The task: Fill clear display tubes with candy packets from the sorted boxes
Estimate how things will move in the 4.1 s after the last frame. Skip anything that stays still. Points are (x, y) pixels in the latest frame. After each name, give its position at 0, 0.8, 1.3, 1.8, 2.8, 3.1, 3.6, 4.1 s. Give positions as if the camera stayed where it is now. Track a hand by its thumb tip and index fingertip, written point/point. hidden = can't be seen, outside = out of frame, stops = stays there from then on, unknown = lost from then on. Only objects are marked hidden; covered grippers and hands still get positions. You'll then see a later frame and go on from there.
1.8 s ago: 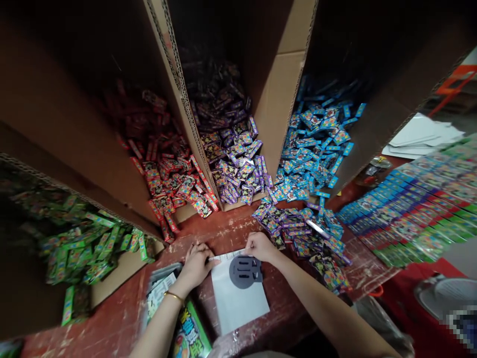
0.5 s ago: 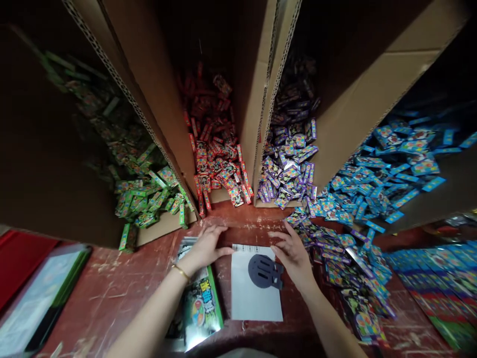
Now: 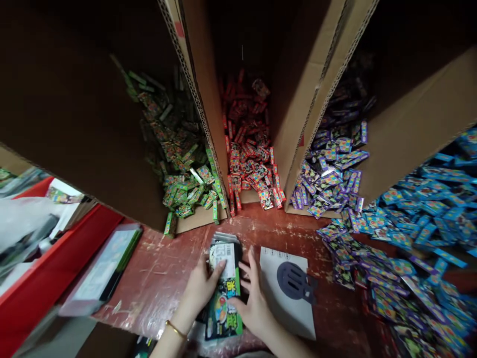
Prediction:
green printed candy display pack: (224, 290) (278, 326) (285, 331) (283, 329) (273, 279) (286, 318) (280, 328) (280, 328)
left hand: (223, 261)/(219, 258) (288, 280)/(282, 274) (302, 290)/(296, 280) (302, 286)/(293, 276) (263, 264)/(257, 252) (285, 292)/(273, 257) (281, 286)/(279, 273) (281, 280)/(281, 273)
right hand: (232, 299)/(252, 255) (309, 267)/(322, 242) (300, 266)/(301, 235) (294, 275)/(294, 244) (319, 294)/(325, 258) (307, 283)/(317, 254) (300, 286)/(303, 262) (307, 290)/(319, 269)

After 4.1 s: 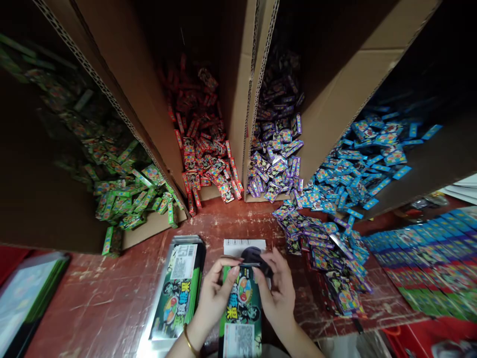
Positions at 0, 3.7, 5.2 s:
green printed candy display pack: (242, 314) outside (307, 282)
left hand: (237, 270)/(237, 263) (312, 321)/(299, 302) unknown
right hand: (260, 271)/(268, 250) (346, 301)/(340, 298) (333, 320)/(316, 289)

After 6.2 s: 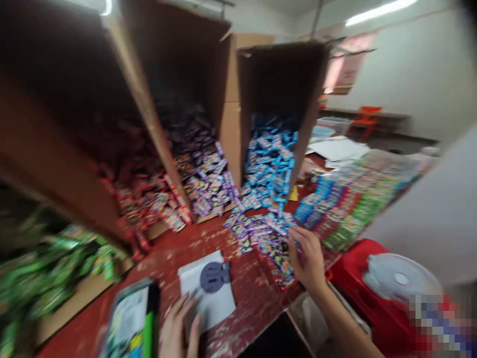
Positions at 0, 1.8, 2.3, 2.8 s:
green printed candy display pack: (131, 323) (226, 293) (220, 288) (214, 283)
right hand: (287, 242)/(283, 231) (228, 314)/(228, 297) unknown

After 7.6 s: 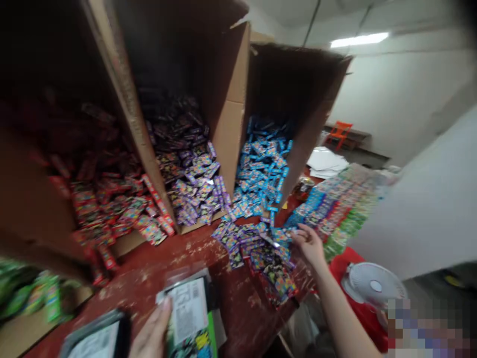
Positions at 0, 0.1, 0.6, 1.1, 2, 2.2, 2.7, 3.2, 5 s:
green printed candy display pack: (190, 320) (198, 333) (194, 354) outside (179, 350) (173, 350) (174, 354) outside hidden
blue candy packet: hidden (284, 239) (217, 254) (208, 292) hidden hidden hidden hidden hidden
purple candy packet: hidden hidden hidden hidden hidden hidden (225, 249) (195, 276) hidden
left hand: (179, 295)/(186, 293) (182, 296)/(191, 292) (185, 305)/(196, 299) (193, 310)/(206, 309) (170, 316)/(178, 312) (171, 316)/(172, 314) (171, 314)/(174, 315) (182, 315)/(193, 313) unknown
right hand: (293, 231)/(296, 225) (288, 232)/(290, 225) (226, 240)/(228, 226) (194, 288)/(196, 288) (205, 278)/(206, 267) (227, 251)/(229, 243) (225, 251)/(222, 236) (191, 266)/(192, 259) (207, 214)/(208, 206)

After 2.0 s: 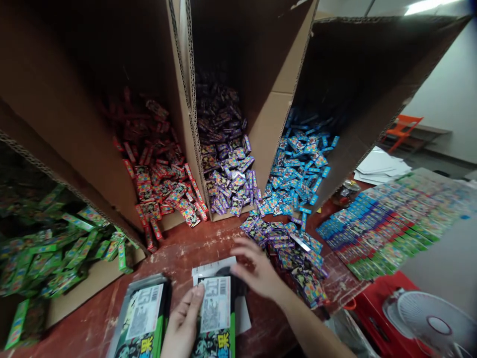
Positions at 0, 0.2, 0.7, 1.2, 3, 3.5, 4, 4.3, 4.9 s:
green printed candy display pack: (214, 320) (210, 319) (211, 322) (223, 332) hidden (189, 302) (180, 317) (181, 319) (194, 329)
purple candy packet: hidden hidden (252, 241) (230, 260) hidden hidden hidden hidden hidden
red candy packet: (190, 216) (190, 216) (190, 216) (190, 216) (190, 216) (186, 217) (193, 238) (201, 244) (186, 262)
left hand: (208, 289)/(212, 288) (209, 289)/(207, 288) (209, 288)/(209, 289) (217, 292)/(226, 292) unknown
right hand: (236, 264)/(236, 254) (254, 243)/(256, 236) (252, 244)/(249, 228) (228, 251)/(227, 245) (236, 205)/(237, 198) (200, 227)/(191, 222) (203, 238)/(197, 237) (203, 258)/(202, 241) (194, 257)/(189, 245)

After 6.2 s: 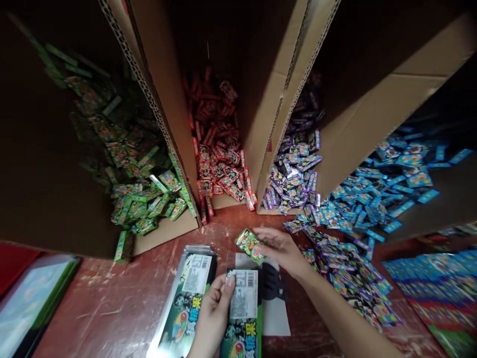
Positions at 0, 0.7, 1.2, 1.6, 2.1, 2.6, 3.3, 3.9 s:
green printed candy display pack: (242, 315) (250, 322) (248, 323) (245, 323) (244, 330) (250, 336) (246, 321) (245, 321)
green candy packet: (250, 246) (253, 261) (247, 269) hidden hidden hidden hidden hidden
left hand: (235, 280)/(240, 284) (243, 281)/(248, 284) (244, 281)/(248, 283) (240, 283)/(242, 271) (240, 281)/(237, 276) (248, 280)/(248, 280) (250, 268)/(247, 275) (249, 267)/(246, 273)
right hand: (256, 249)/(254, 234) (256, 265)/(250, 251) (253, 273)/(248, 266) (257, 273)/(254, 263) (254, 278)/(251, 269) (261, 280)/(258, 276) (262, 257)/(261, 255) (256, 254)/(250, 234)

